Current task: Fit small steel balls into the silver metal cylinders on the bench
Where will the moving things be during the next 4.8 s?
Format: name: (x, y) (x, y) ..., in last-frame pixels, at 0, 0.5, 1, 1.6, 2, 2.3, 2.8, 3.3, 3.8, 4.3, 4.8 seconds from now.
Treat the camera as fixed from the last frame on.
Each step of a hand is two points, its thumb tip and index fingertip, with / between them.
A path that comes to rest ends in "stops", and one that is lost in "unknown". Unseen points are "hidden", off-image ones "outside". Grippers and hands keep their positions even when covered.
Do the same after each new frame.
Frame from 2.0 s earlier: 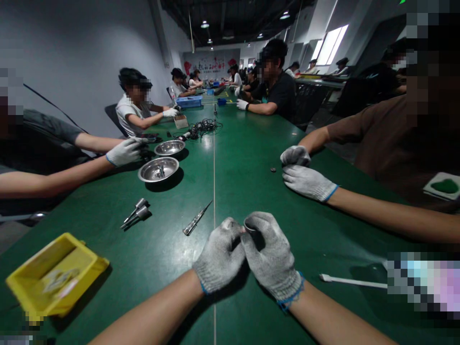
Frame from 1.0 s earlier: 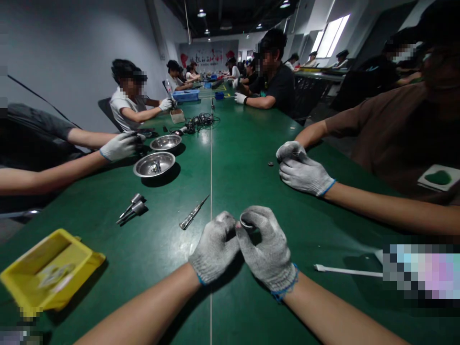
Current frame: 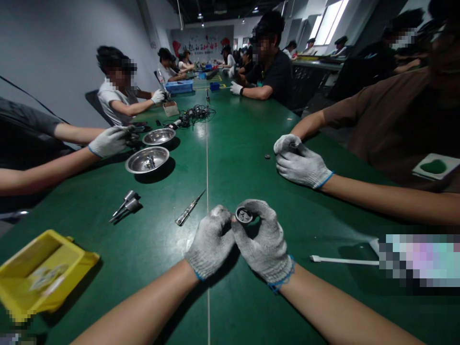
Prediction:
right hand: (237, 220)/(244, 206) (236, 219)/(245, 204) (235, 221)/(243, 206) (234, 221)/(243, 206) (235, 220)/(240, 207) (235, 221)/(234, 208) (235, 218)/(237, 207) (235, 220)/(236, 208) (235, 222)/(237, 207) (234, 221)/(243, 209) (234, 220)/(241, 210)

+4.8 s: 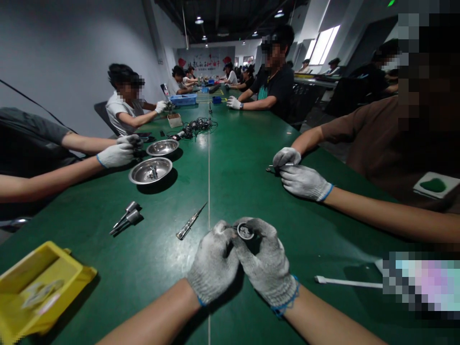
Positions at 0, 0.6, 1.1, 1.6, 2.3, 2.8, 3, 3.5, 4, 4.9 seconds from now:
silver metal cylinder with shaft: (246, 232) (243, 233) (241, 231) (241, 231) (192, 203) (141, 218) (142, 218) (144, 219) (146, 220) (144, 225)
silver metal cylinder with shaft: hidden hidden hidden (272, 206) (272, 206) (272, 206) (272, 206) (272, 206) (272, 206) (246, 214)
left hand: (235, 242)/(238, 247) (234, 241)/(235, 249) (236, 241)/(240, 246) (231, 237)/(234, 233) (190, 208)/(190, 206) (144, 220)/(137, 225) (147, 222)/(142, 225) (142, 222)/(144, 220) (152, 218)/(139, 222) (205, 226)/(198, 228)
right hand: (236, 235)/(244, 225) (234, 237)/(244, 223) (235, 237)/(242, 223) (236, 234)/(243, 223) (246, 223)/(247, 214) (247, 223)/(246, 216) (250, 219)/(249, 213) (242, 225)/(251, 208) (246, 225)/(259, 212) (255, 218)/(250, 212)

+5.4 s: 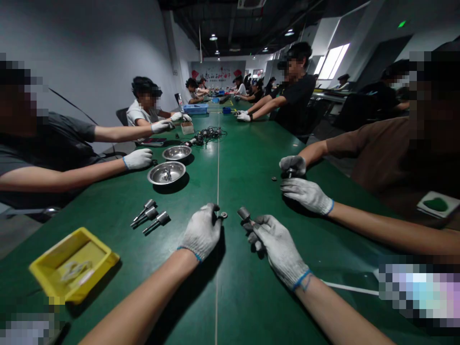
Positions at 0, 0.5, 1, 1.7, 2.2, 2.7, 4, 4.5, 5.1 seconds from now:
silver metal cylinder with shaft: (244, 216) (252, 221) (264, 230) (262, 229) (260, 228) (263, 229) (262, 229) (267, 228) (266, 233)
small metal bearing ring insert: (223, 215) (229, 218) (237, 222) (238, 223) (236, 223) (239, 229) (238, 228) (243, 228) (238, 221)
left hand: (218, 219)/(218, 211) (221, 220)/(222, 222) (241, 223)/(239, 224) (241, 224)/(238, 219) (242, 224)/(239, 225) (236, 228)/(239, 225) (231, 225)/(234, 231) (240, 233)/(239, 224) (239, 225)/(239, 222)
right hand: (248, 221)/(256, 222) (244, 234)/(245, 219) (242, 231)/(246, 226) (242, 229)/(239, 228) (239, 230)/(238, 230) (240, 231)/(240, 233) (239, 233)/(237, 229) (243, 230)/(241, 233) (246, 240)/(243, 236)

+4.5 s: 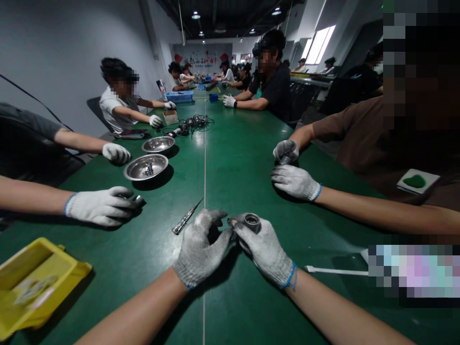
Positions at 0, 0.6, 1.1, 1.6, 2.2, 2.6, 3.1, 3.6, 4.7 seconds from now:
silver metal cylinder with shaft: (252, 222) (250, 230) (247, 237) (246, 238) (245, 240) (245, 241) (243, 241) (242, 242) (244, 236)
small metal bearing ring insert: (230, 222) (224, 215) (240, 234) (244, 238) (243, 240) (243, 242) hidden hidden hidden
left hand: (227, 227)/(226, 218) (225, 219)/(225, 216) (241, 236)/(243, 234) (242, 246)/(255, 243) (241, 242)/(245, 245) (235, 238)/(235, 245) (223, 241)/(231, 245) (224, 240)/(228, 246) (243, 252)/(246, 253)
right hand: (230, 224)/(229, 227) (233, 235)/(230, 231) (229, 246)/(233, 244) (229, 247)/(235, 248) (231, 249)/(234, 249) (227, 251)/(232, 250) (226, 248)/(231, 251) (222, 251)/(228, 252) (229, 244)/(230, 247)

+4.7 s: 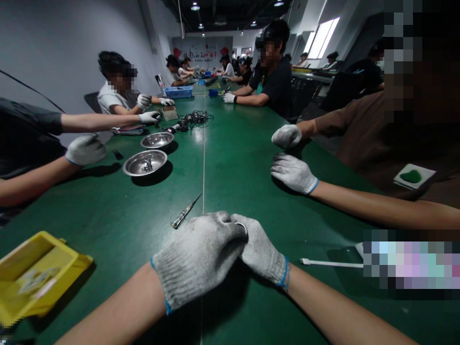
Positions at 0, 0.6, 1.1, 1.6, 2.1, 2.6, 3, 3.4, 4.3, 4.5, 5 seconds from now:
left hand: (240, 244)/(243, 246) (229, 240)/(230, 243) (231, 234)/(236, 242) (230, 239)/(242, 242) (221, 243)/(230, 242) (231, 239)/(246, 243) (236, 249)/(238, 249) (229, 243)/(234, 241) (228, 232)/(246, 235) (225, 242)/(241, 238) (226, 235)/(239, 229)
right hand: (227, 238)/(228, 240) (226, 242)/(227, 240) (226, 241)/(229, 239) (224, 239)/(226, 240) (220, 239)/(225, 240) (224, 239)/(224, 238) (224, 240)/(222, 240) (225, 237)/(223, 236) (230, 235)/(222, 226) (226, 235)/(221, 229) (229, 231)/(224, 223)

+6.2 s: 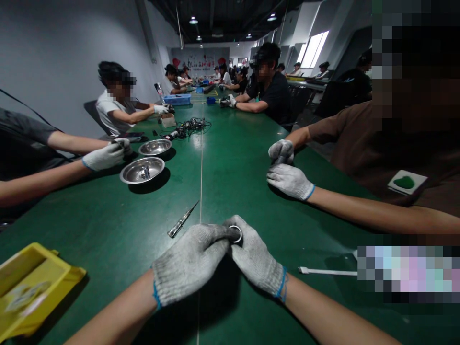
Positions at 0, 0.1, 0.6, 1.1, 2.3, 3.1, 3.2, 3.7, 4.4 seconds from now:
left hand: (225, 242)/(245, 245) (224, 242)/(243, 246) (222, 251)/(235, 240) (219, 251)/(234, 244) (227, 247)/(242, 247) (229, 244)/(245, 245) (230, 245)/(244, 249) (217, 249)/(228, 241) (219, 247)/(231, 241)

